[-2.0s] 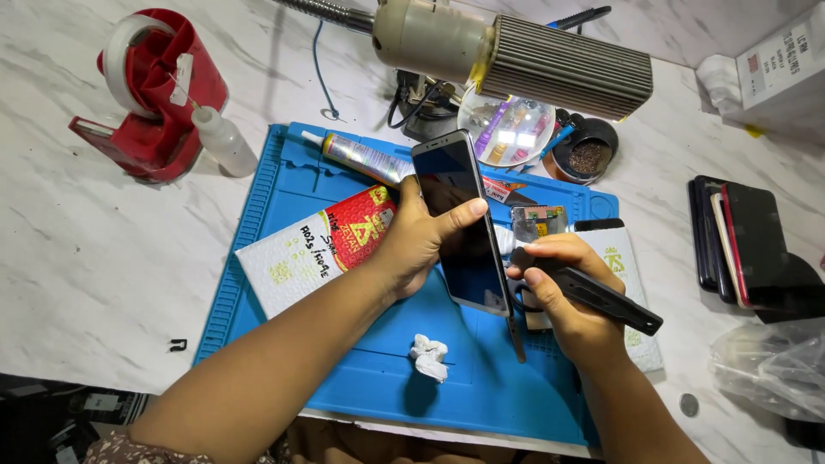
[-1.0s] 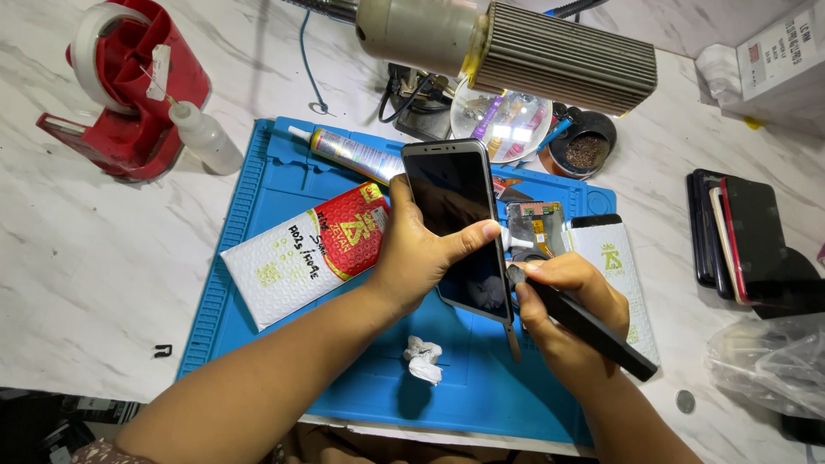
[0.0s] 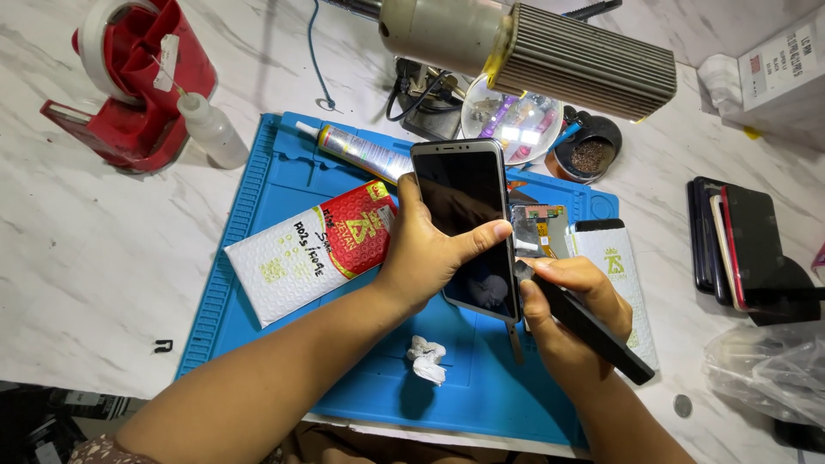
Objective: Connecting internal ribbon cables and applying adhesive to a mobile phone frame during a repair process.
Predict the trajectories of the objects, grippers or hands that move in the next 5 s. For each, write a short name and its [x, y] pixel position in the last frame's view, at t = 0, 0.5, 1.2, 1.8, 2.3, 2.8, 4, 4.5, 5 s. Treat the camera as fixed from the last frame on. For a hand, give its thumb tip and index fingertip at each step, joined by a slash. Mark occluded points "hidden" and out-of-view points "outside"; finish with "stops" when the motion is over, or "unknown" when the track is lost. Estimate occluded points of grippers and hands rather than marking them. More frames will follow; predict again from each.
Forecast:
silver-edged smartphone with black screen: [468, 229] [469, 229] [468, 231] [469, 233] [495, 249] [505, 252] [531, 275] [512, 261] [466, 223]
black-handled blade tool: [585, 324] [585, 323] [590, 324] [586, 329] [615, 356] [618, 370] [680, 392] [648, 360] [590, 317]
left hand: [504, 226]/[446, 175] [500, 222]/[447, 173] [496, 219]/[453, 175] [502, 226]/[456, 172] [533, 274]/[474, 204] [540, 290]/[485, 213] [554, 324]/[491, 244] [547, 296]/[491, 220] [496, 211]/[453, 168]
right hand: [530, 286]/[542, 272] [529, 286]/[538, 273] [535, 290]/[548, 277] [529, 292]/[542, 279] [555, 308]/[567, 299] [563, 317]/[582, 311] [621, 332]/[651, 330] [585, 309]/[606, 308] [527, 277]/[533, 276]

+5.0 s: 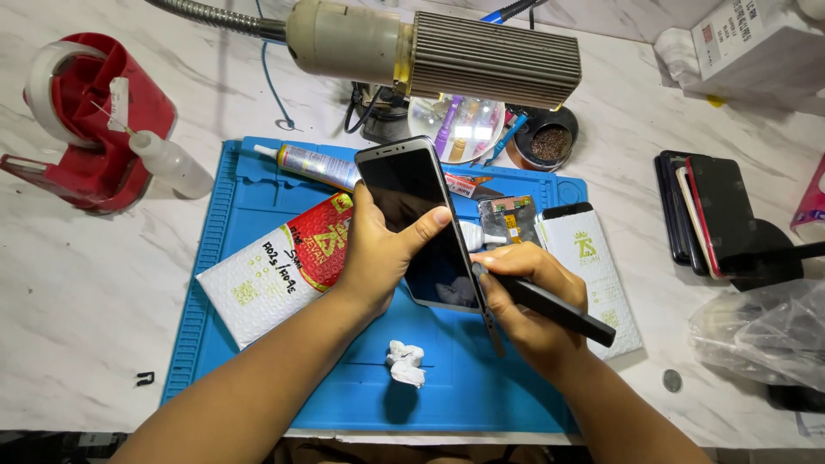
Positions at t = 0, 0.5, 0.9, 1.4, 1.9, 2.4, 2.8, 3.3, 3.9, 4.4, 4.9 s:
silver-edged smartphone with black screen: [421, 224] [419, 220] [431, 238] [435, 236] [418, 216] [419, 222] [416, 222] [416, 230] [425, 243] [411, 237] [379, 218]
black-handled blade tool: [544, 303] [543, 302] [557, 313] [545, 323] [537, 295] [545, 292] [542, 292] [536, 303] [521, 313] [518, 324] [519, 343]
left hand: [447, 210]/[404, 172] [436, 204]/[398, 176] [465, 235]/[412, 181] [471, 239]/[412, 190] [436, 196]/[396, 174] [428, 201]/[395, 163] [423, 196]/[394, 158] [424, 200]/[399, 167] [438, 235]/[414, 181] [431, 221]/[396, 169] [346, 176]/[375, 186]
right hand: [482, 271]/[487, 269] [481, 279]/[484, 270] [494, 281]/[502, 273] [496, 273]/[503, 276] [481, 267]/[485, 261] [487, 290]/[481, 282] [484, 299]/[482, 297] [486, 314]/[476, 307] [468, 340]/[468, 337] [458, 334]/[464, 333] [470, 296]/[476, 300]

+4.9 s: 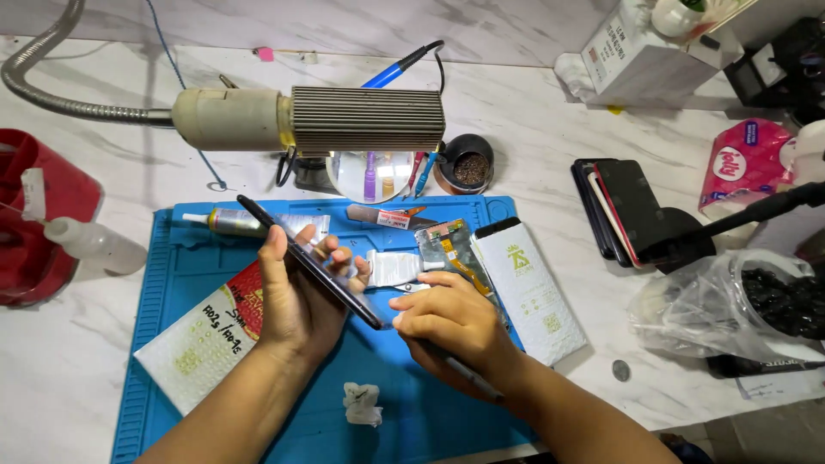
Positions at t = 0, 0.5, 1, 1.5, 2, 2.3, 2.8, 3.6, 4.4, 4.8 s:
silver-edged smartphone with black screen: [313, 263] [315, 253] [324, 250] [410, 243] [445, 282] [449, 310] [420, 282] [410, 314] [403, 313] [370, 288]
black-handled blade tool: [449, 362] [456, 343] [476, 350] [555, 337] [568, 313] [537, 373] [591, 313] [543, 360] [528, 363] [478, 346]
left hand: [272, 229]/[307, 234] [266, 227]/[296, 229] [278, 230]/[297, 228] [372, 254]/[358, 222] [390, 316]/[403, 294] [408, 344]/[421, 318] [410, 302]/[410, 269] [420, 317]/[405, 277] [420, 315]/[392, 290] [381, 271]/[356, 248]
right hand: [400, 325]/[403, 328] [407, 316]/[412, 305] [419, 327]/[429, 314] [495, 278]/[537, 284] [529, 240]/[550, 254] [508, 306]/[522, 329] [532, 286]/[569, 265] [487, 325]/[507, 310] [477, 320]/[497, 314] [431, 310]/[440, 306]

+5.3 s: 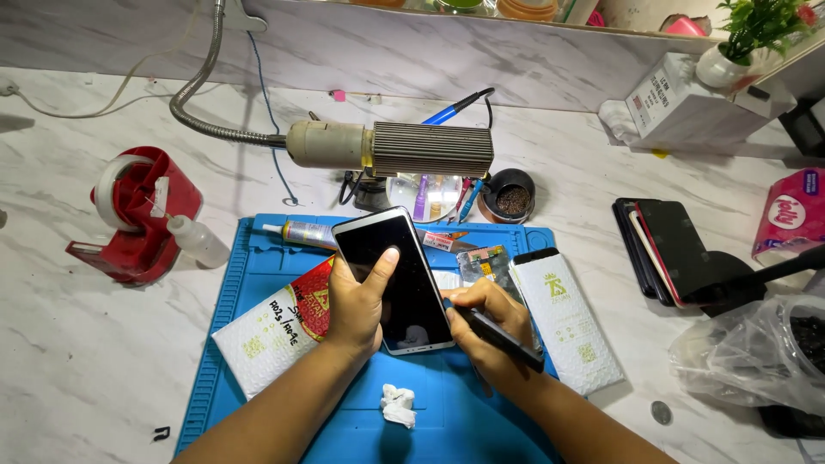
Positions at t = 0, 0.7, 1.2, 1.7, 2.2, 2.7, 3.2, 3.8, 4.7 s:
silver-edged smartphone with black screen: [396, 281] [431, 307] [436, 313] [437, 313] [439, 315] [442, 310] [441, 315] [441, 314] [433, 313]
black-handled blade tool: [495, 335] [537, 373] [556, 379] [560, 386] [572, 387] [572, 377] [578, 377] [584, 371] [574, 346]
left hand: [393, 252]/[375, 226] [443, 315]/[409, 287] [445, 327]/[417, 293] [446, 327]/[414, 305] [448, 330]/[421, 305] [446, 321]/[419, 301] [447, 330]/[420, 302] [451, 338]/[414, 309] [434, 335]/[410, 289]
right hand: [450, 313]/[454, 306] [486, 336]/[499, 329] [503, 341]/[520, 333] [506, 342]/[521, 341] [513, 347]/[526, 342] [511, 335]/[525, 329] [515, 340]/[527, 334] [517, 340]/[531, 332] [499, 327]/[504, 315]

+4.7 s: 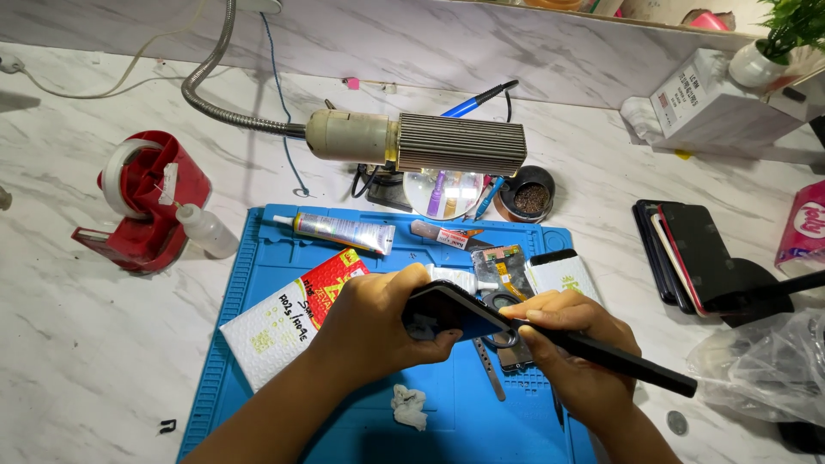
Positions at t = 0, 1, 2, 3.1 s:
silver-edged smartphone with black screen: [450, 313] [451, 336] [459, 318] [460, 320]
black-handled blade tool: [605, 357] [599, 402] [594, 341] [576, 385]
left hand: [450, 335]/[427, 288] [474, 356]/[447, 340] [456, 340]/[428, 301] [460, 338]/[430, 305]
right hand: [523, 333]/[529, 321] [525, 367]/[535, 356] [527, 332]/[536, 313] [513, 338]/[522, 333]

